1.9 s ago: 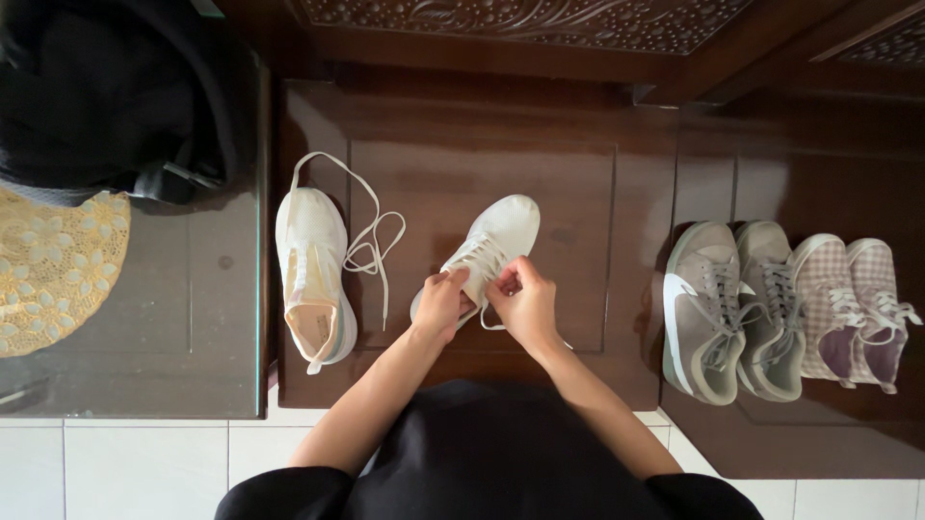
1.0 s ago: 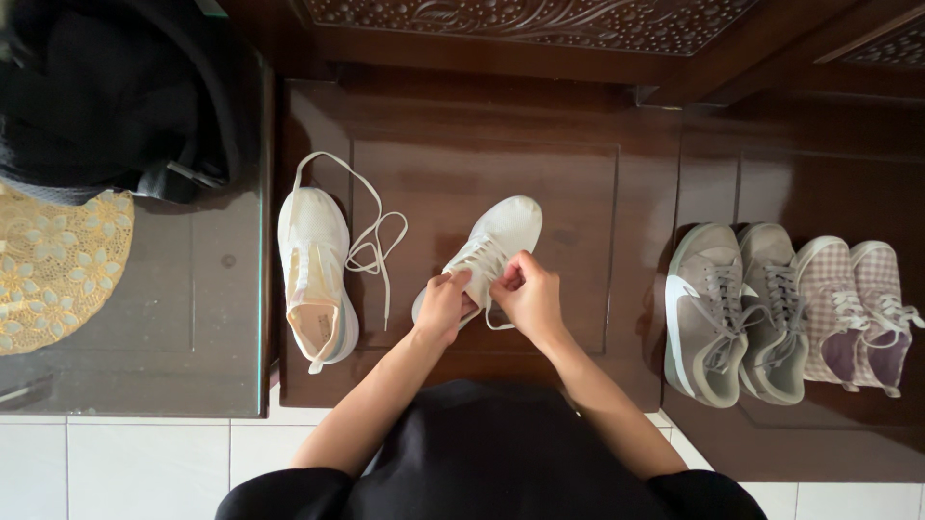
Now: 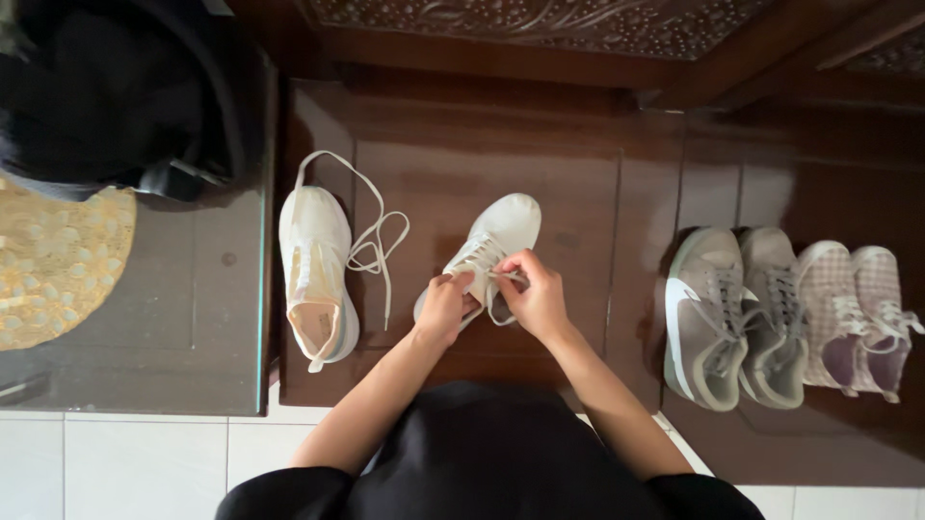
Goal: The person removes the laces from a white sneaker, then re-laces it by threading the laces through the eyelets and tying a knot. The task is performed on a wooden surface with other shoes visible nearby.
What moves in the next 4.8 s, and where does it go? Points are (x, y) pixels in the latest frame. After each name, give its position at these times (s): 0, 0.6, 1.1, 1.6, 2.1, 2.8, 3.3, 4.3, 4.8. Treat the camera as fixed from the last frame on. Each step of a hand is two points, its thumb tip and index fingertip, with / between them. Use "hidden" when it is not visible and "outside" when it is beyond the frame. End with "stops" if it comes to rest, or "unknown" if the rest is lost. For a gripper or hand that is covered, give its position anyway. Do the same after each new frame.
white sneaker: (484, 257) (486, 274) (493, 288) (497, 290) (495, 291) (499, 282) (496, 281) (490, 314) (486, 302)
white shoelace: (493, 270) (496, 302) (502, 309) (498, 282) (501, 289) (495, 275) (492, 284) (493, 315) (495, 312)
left hand: (468, 273)/(476, 270) (482, 287)/(487, 295) (485, 290)/(486, 293) (492, 293)/(484, 297) (486, 283)/(479, 277) (477, 291)/(472, 291) (465, 287)/(475, 272) (484, 296)/(493, 287) (472, 304)/(469, 300)
right hand: (495, 274)/(506, 269) (501, 289)/(484, 274) (492, 277)/(498, 276) (522, 155)/(508, 160) (509, 284)/(515, 282) (504, 299)/(510, 298) (506, 301)/(510, 299) (499, 301)/(502, 293) (508, 308)/(504, 300)

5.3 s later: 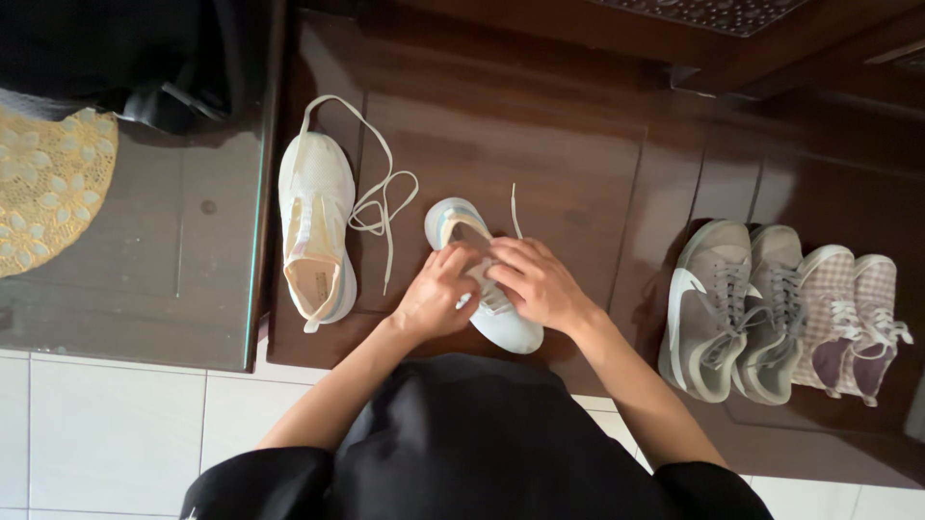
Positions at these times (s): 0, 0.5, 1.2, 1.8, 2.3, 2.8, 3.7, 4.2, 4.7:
left hand: (475, 296)/(470, 293) (482, 274)/(482, 265) (473, 286)/(475, 283) (475, 286)/(474, 285) (478, 288)/(477, 281) (479, 289)/(478, 287) (471, 281)/(479, 277) (480, 272)/(482, 259) (483, 274)/(484, 259)
right hand: (503, 283)/(493, 274) (502, 290)/(498, 275) (502, 281)/(500, 273) (502, 271)/(506, 265) (499, 287)/(500, 275) (501, 279)/(505, 273) (521, 262)/(525, 260) (511, 281)/(514, 277) (511, 287)/(517, 280)

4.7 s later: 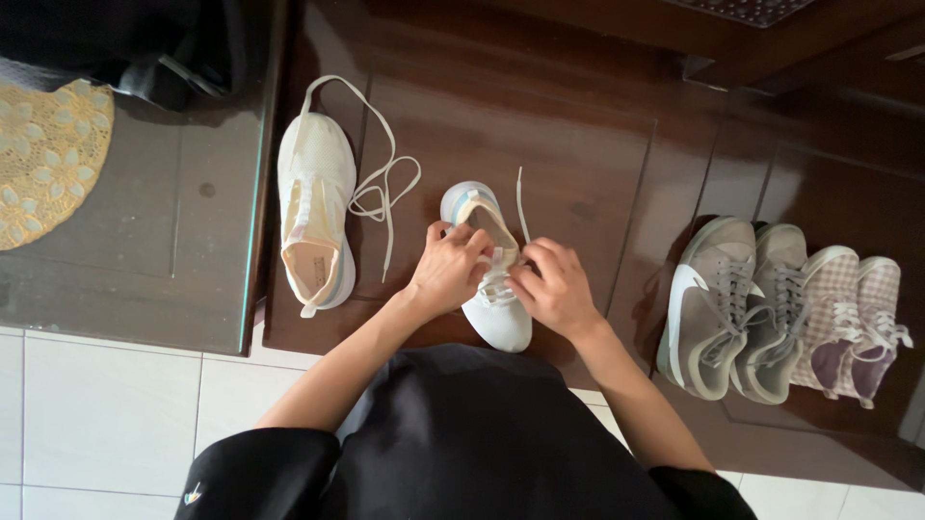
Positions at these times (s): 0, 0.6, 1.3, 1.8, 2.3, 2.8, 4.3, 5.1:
white shoelace: (503, 285) (511, 273) (511, 275) (516, 272) (503, 282) (503, 284) (501, 290) (528, 270)
left hand: (483, 267)/(485, 252) (483, 258)/(485, 248) (479, 251)/(486, 238) (479, 251)/(487, 236) (488, 276)/(489, 267) (491, 273)/(486, 273) (480, 290)/(481, 289) (498, 267)/(497, 229)
right hand: (512, 281)/(518, 274) (550, 249)/(556, 246) (545, 259)/(558, 258) (564, 246)/(569, 245) (510, 276)/(509, 268) (511, 274)/(515, 268) (511, 283)/(514, 274) (592, 210)/(590, 209)

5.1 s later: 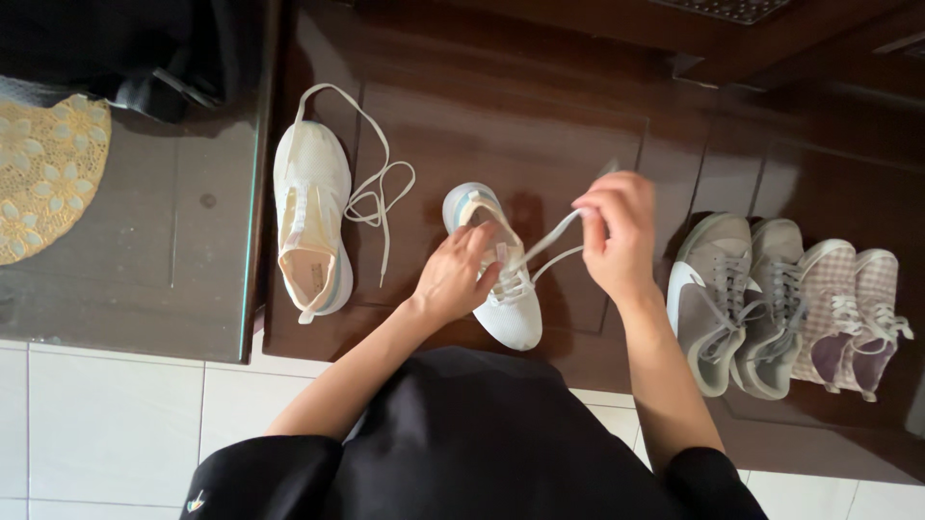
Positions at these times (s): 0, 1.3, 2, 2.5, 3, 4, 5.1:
left hand: (496, 266)/(494, 228) (504, 263)/(530, 244) (444, 259)/(454, 265) (480, 273)/(489, 291) (486, 246)/(487, 242) (502, 256)/(488, 261) (491, 270)/(498, 254)
right hand: (586, 205)/(585, 205) (624, 288)/(622, 289) (567, 223)/(560, 214) (501, 263)/(476, 252) (582, 269)/(576, 267) (517, 261)/(523, 256) (514, 264)/(516, 261)

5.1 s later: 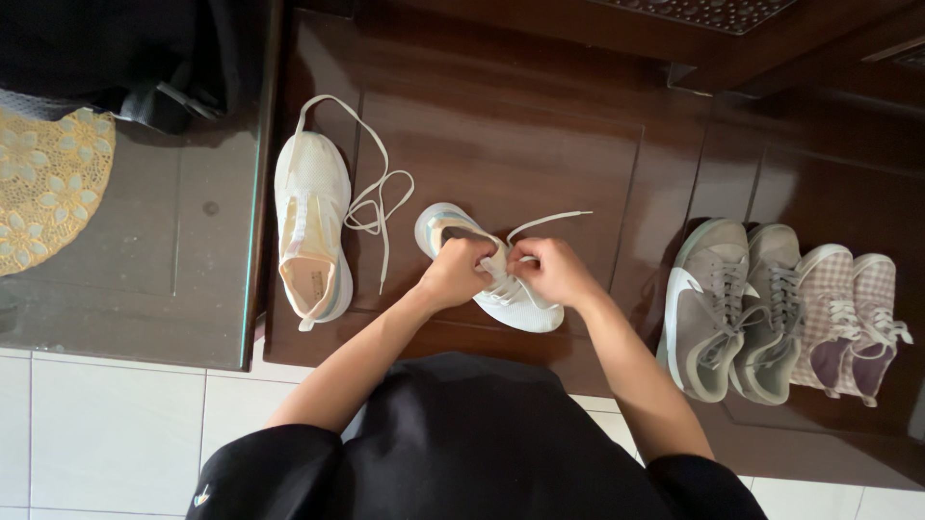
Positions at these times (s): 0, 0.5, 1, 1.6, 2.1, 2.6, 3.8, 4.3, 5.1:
white sneaker: (493, 273) (492, 270) (491, 270) (496, 251) (501, 236) (496, 212) stops
white shoelace: (510, 272) (509, 270) (508, 270) (508, 243) (509, 221) (499, 221) (500, 215) (499, 213) (513, 224)
left hand: (488, 274)/(495, 259) (485, 271)/(495, 257) (485, 271)/(497, 251) (492, 256)/(496, 239) (492, 239)/(501, 235) (476, 214)/(485, 205) (476, 227)/(488, 212) (478, 267)/(476, 236) (473, 240)/(468, 235)
right hand: (511, 268)/(513, 266) (507, 270)/(510, 267) (508, 274)/(509, 270) (511, 270)/(517, 263) (507, 251)/(512, 251) (513, 328)/(507, 331) (512, 245)/(516, 239) (546, 238)/(543, 247) (627, 256)/(627, 247)

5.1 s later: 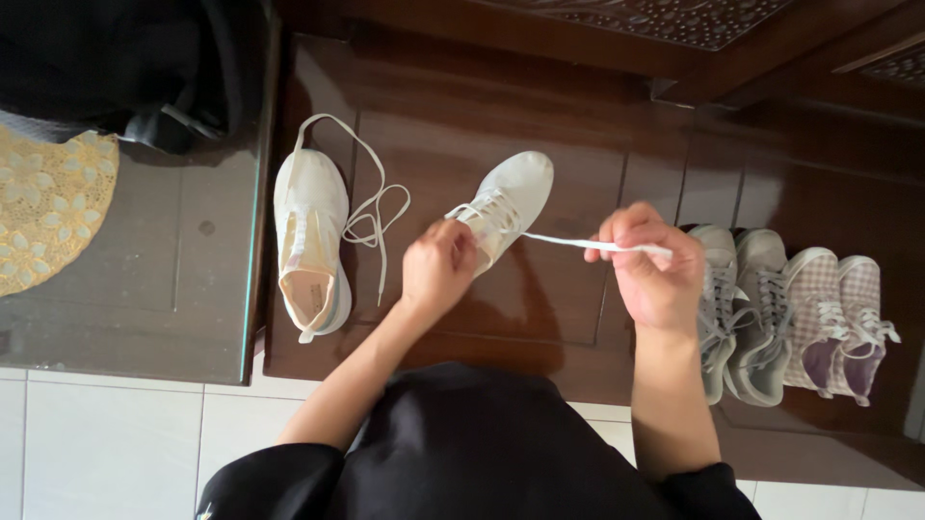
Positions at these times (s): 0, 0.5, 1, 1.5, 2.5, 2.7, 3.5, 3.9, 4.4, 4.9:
white shoelace: (509, 228) (498, 219) (483, 213) (480, 212) (480, 213) (481, 213) (490, 223) (496, 237) (496, 234) (489, 221)
left hand: (470, 246)/(465, 241) (488, 260)/(477, 254) (490, 268)/(482, 263) (484, 265)/(475, 265) (476, 262)/(473, 258) (473, 264)/(472, 261) (474, 260)/(473, 260) (476, 259)/(473, 261) (480, 262)/(479, 260) (484, 239)/(478, 248)
right hand: (620, 257)/(619, 249) (536, 239)/(528, 230) (502, 242)/(500, 240) (502, 234)/(500, 237) (500, 248)/(489, 251) (501, 262)/(488, 259) (486, 260)/(486, 264) (551, 319)/(572, 326) (536, 324)/(563, 334) (495, 248)/(505, 248)

